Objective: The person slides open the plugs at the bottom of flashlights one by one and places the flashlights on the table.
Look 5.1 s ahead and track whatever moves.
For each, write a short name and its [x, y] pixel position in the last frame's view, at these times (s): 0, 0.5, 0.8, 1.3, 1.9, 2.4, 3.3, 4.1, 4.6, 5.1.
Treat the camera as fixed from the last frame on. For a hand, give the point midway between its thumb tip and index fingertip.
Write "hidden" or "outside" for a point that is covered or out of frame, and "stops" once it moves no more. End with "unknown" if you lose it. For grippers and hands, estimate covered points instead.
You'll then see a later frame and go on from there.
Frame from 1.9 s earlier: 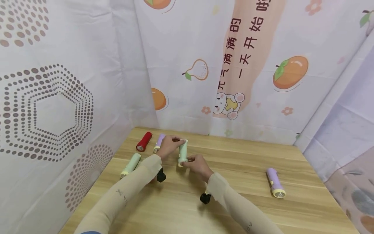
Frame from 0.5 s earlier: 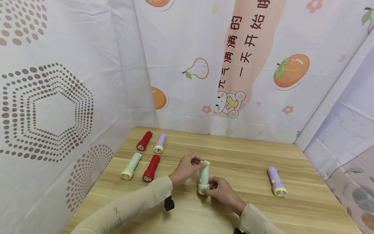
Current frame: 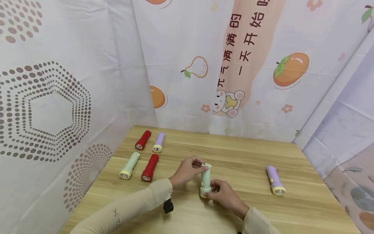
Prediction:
light green flashlight: [205, 180] [208, 184] [208, 186] stops
left hand: [205, 168] [210, 176] [210, 181] [210, 184] [209, 179] stops

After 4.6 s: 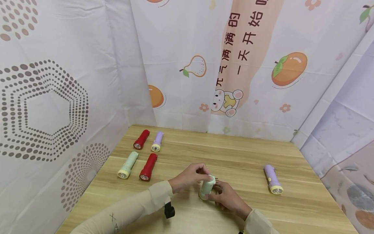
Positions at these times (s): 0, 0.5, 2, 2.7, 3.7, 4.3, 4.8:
light green flashlight: [207, 187] [207, 187] [206, 186] [205, 183] [212, 177] [219, 177] [226, 176]
left hand: [210, 179] [210, 179] [209, 184] [207, 173] [213, 165] [219, 164] [226, 163]
right hand: [205, 191] [204, 192] [202, 194] [204, 195] [212, 191] [219, 190] [226, 189]

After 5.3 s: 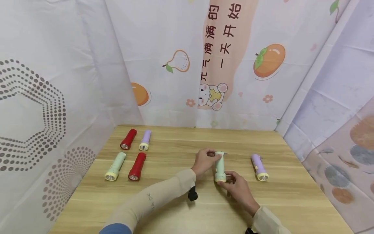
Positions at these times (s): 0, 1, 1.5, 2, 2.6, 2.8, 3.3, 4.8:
light green flashlight: [220, 168] [230, 166] [234, 165] [236, 165] [238, 165] stops
left hand: [219, 154] [229, 154] [233, 154] [234, 155] [236, 157] [237, 158] [237, 161] [212, 162]
right hand: [220, 179] [232, 178] [235, 177] [238, 176] [241, 175] [242, 175] [243, 175] [221, 174]

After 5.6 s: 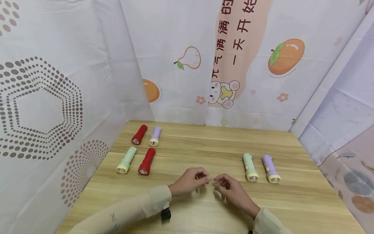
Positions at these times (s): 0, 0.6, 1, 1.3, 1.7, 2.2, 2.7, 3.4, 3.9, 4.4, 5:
left hand: [209, 181] [197, 171] [185, 161] [171, 151] [157, 143] [145, 142] [145, 142] [146, 144] [147, 145] [147, 150] [147, 149]
right hand: [214, 185] [205, 180] [194, 178] [184, 177] [173, 178] [160, 175] [151, 175] [144, 174] stops

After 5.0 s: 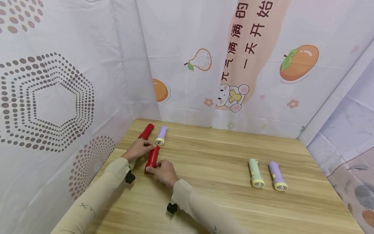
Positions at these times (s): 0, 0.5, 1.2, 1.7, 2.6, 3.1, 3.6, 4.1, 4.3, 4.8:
red flashlight: [153, 159] [154, 161] [163, 161] [175, 165] [193, 166] [201, 169] [203, 169] stops
left hand: [153, 148] [155, 148] [162, 148] [173, 150] [189, 152] [197, 154] [200, 155] [201, 155] stops
right hand: [147, 171] [148, 173] [159, 174] [172, 177] [190, 179] [198, 180] [200, 181] stops

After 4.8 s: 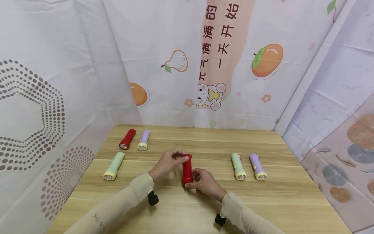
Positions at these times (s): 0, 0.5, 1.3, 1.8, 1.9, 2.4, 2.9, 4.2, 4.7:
left hand: [185, 158] [188, 165] [187, 170] stops

